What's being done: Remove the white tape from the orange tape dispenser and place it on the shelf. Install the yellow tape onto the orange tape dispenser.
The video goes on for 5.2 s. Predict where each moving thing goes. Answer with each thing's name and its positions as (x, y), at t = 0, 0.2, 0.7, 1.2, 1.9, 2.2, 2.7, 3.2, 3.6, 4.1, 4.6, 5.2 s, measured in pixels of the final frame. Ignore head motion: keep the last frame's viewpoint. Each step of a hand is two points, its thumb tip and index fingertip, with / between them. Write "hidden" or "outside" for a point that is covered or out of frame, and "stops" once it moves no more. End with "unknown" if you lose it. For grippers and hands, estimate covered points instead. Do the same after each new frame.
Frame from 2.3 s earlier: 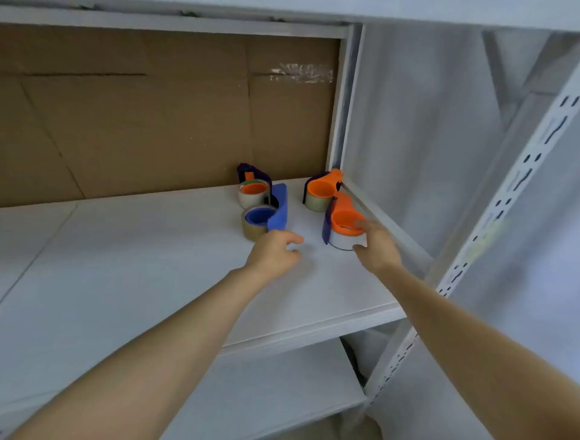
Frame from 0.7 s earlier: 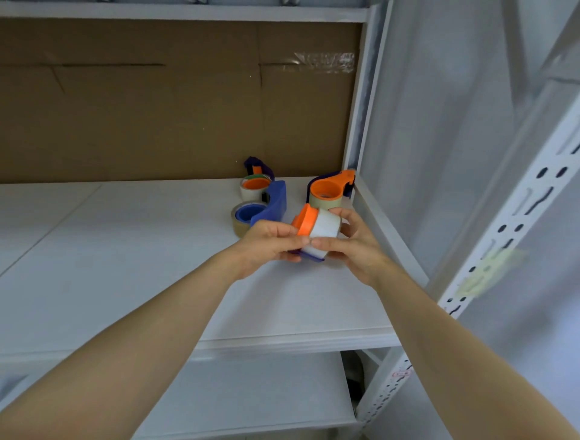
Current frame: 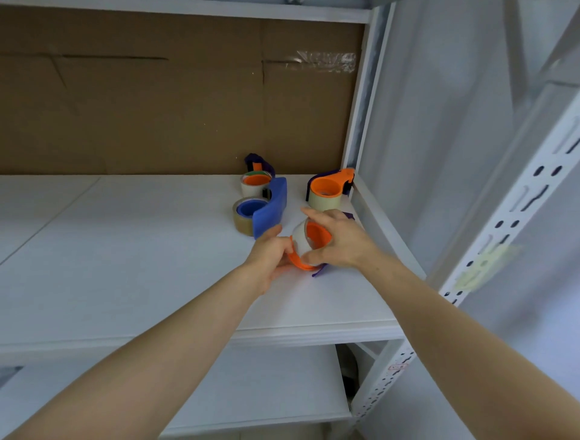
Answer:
white tape roll: (307, 240) (302, 247) (303, 248) (318, 238) (184, 216) outside outside outside outside outside outside outside
orange and navy tape dispenser: (315, 247) (308, 251) (319, 243) (323, 258) (325, 247) stops
left hand: (294, 249)/(281, 228) (299, 238)/(299, 232) (286, 242)/(288, 240) (301, 215)/(306, 220) (140, 218)/(154, 229) outside outside outside outside outside outside outside
right hand: (304, 256)/(303, 204) (298, 267)/(300, 203) (343, 255)/(324, 226) (339, 249)/(335, 222) (161, 243)/(189, 192) outside outside outside outside outside outside outside

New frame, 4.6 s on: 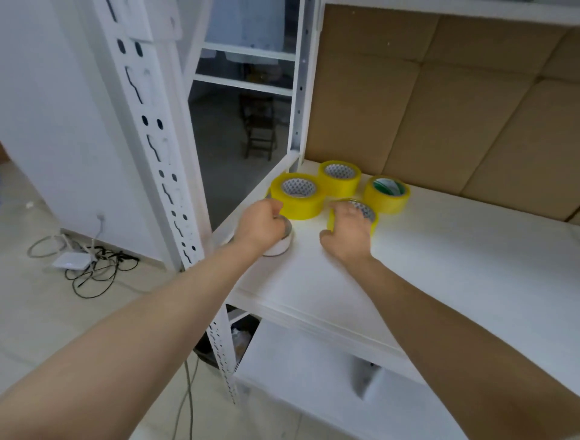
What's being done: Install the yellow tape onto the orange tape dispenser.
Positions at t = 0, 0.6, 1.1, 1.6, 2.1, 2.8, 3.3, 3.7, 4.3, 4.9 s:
white tape roll: (280, 239) (267, 231) (267, 231) hidden hidden hidden hidden hidden hidden hidden
yellow tape roll: (357, 217) (369, 222) (534, 292) outside outside outside outside outside outside outside
left hand: (283, 220)/(292, 218) (332, 217)/(336, 213) (520, 282)/(533, 291) outside unknown
right hand: (328, 231)/(332, 205) (370, 217)/(372, 216) outside/(573, 289) outside unknown

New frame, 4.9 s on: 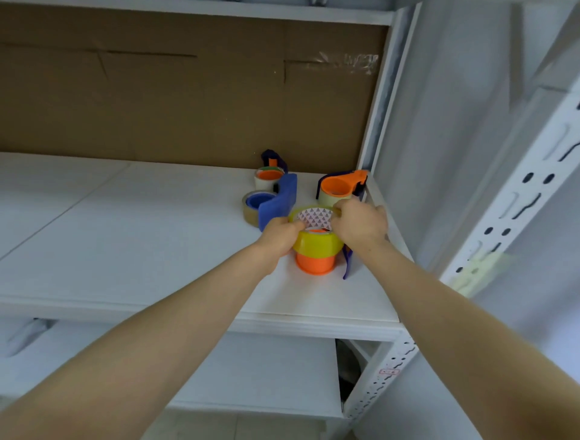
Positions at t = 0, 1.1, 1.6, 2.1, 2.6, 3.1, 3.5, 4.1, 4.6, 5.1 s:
orange and navy tape dispenser: (321, 260) (325, 238) (330, 208) (331, 208) (304, 198) (298, 201) (297, 199) (297, 199) (295, 199) (288, 195)
yellow tape roll: (317, 230) (311, 246) (306, 224) (313, 237) (306, 237) (301, 238) (300, 236) (296, 236) (295, 236) (293, 230)
left hand: (303, 222)/(301, 222) (327, 269)/(326, 248) (305, 250)/(311, 226) (313, 226)/(323, 226) (314, 252)/(315, 229) (301, 230)/(311, 225) (303, 243)/(314, 226) (296, 217)/(305, 217) (301, 229)/(309, 222) (295, 221)/(299, 215)
right hand: (337, 212)/(335, 216) (329, 237)/(341, 237) (312, 239)/(318, 222) (324, 243)/(312, 222) (314, 217)/(306, 225) (311, 228)/(301, 226) (312, 227)/(303, 226) (302, 237)/(306, 221) (304, 253)/(306, 225) (303, 244)/(305, 224)

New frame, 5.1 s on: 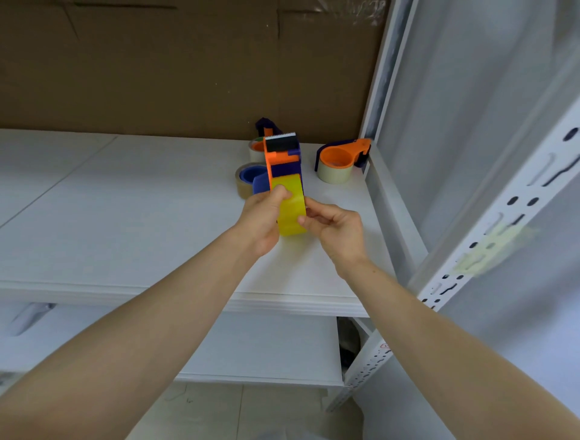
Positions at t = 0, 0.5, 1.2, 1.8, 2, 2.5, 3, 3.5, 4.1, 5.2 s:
orange and navy tape dispenser: (284, 166) (287, 173) (293, 180) (298, 183) (298, 178) (300, 176) (303, 175) (304, 173) (301, 174) (294, 175)
yellow tape roll: (290, 205) (292, 208) (299, 214) (292, 218) (294, 216) (294, 214) (295, 212) stops
left hand: (292, 195)/(297, 188) (298, 201)/(302, 190) (294, 208)/(303, 197) (282, 191)/(277, 196) (284, 198)/(288, 198) (284, 203)/(291, 197) (284, 204)/(291, 192) (290, 202)/(292, 196) (292, 218)/(305, 193) (304, 215)/(305, 190)
right hand: (301, 220)/(303, 198) (297, 212)/(301, 194) (311, 212)/(315, 201) (298, 227)/(305, 212) (299, 228)/(309, 211) (293, 223)/(298, 207) (292, 221)/(296, 204) (291, 220)/(293, 202) (303, 196)/(301, 190) (305, 193)/(304, 191)

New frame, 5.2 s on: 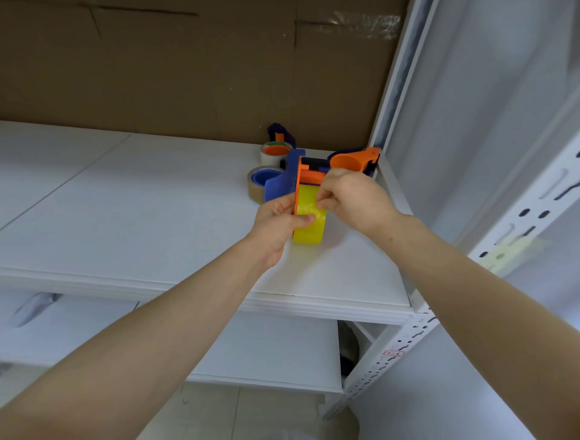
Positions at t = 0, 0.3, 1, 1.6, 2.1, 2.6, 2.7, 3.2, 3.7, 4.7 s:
orange and navy tape dispenser: (308, 180) (308, 179) (308, 178) (314, 179) (330, 205) (330, 185) (328, 187) (330, 184) (332, 185) (334, 206)
left hand: (316, 218)/(319, 195) (319, 218)/(322, 195) (318, 212)/(319, 192) (319, 216)/(321, 195) (319, 198)/(317, 207) (324, 197)/(308, 209) (319, 193)/(299, 209) (325, 204)/(325, 208) (328, 199)/(322, 214) (320, 209)/(317, 210)
right hand: (318, 198)/(317, 196) (310, 210)/(319, 200) (315, 201)/(319, 193) (313, 189)/(315, 189) (334, 182)/(334, 180) (343, 171)/(341, 174) (342, 171)/(340, 174) (328, 190)/(334, 179) (331, 189)/(331, 195) (333, 173)/(331, 176)

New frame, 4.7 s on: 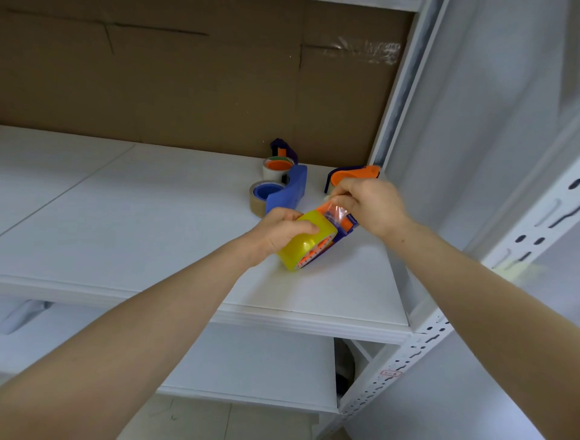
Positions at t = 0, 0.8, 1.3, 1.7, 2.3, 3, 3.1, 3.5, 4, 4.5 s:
orange and navy tape dispenser: (334, 223) (330, 220) (326, 225) (326, 224) (326, 224) (327, 227) (326, 227) (328, 227) (322, 222) (320, 227)
yellow tape roll: (306, 241) (298, 238) (295, 243) (296, 243) (297, 243) (299, 244) (298, 244) (300, 244) (293, 242) (290, 247)
left hand: (321, 225)/(318, 227) (321, 206)/(310, 223) (311, 222)/(306, 226) (316, 221)/(309, 226) (315, 215)/(310, 223) (319, 219)/(312, 227) (318, 218)/(311, 226) (321, 214)/(314, 226) (304, 213)/(303, 222) (298, 206)/(297, 224)
right hand: (334, 192)/(332, 193) (348, 185)/(347, 192) (334, 207)/(339, 193) (334, 204)/(342, 196) (339, 213)/(348, 210) (333, 216)/(348, 212) (331, 213)/(347, 216) (337, 194)/(349, 199) (332, 185)/(345, 191) (338, 178)/(349, 191)

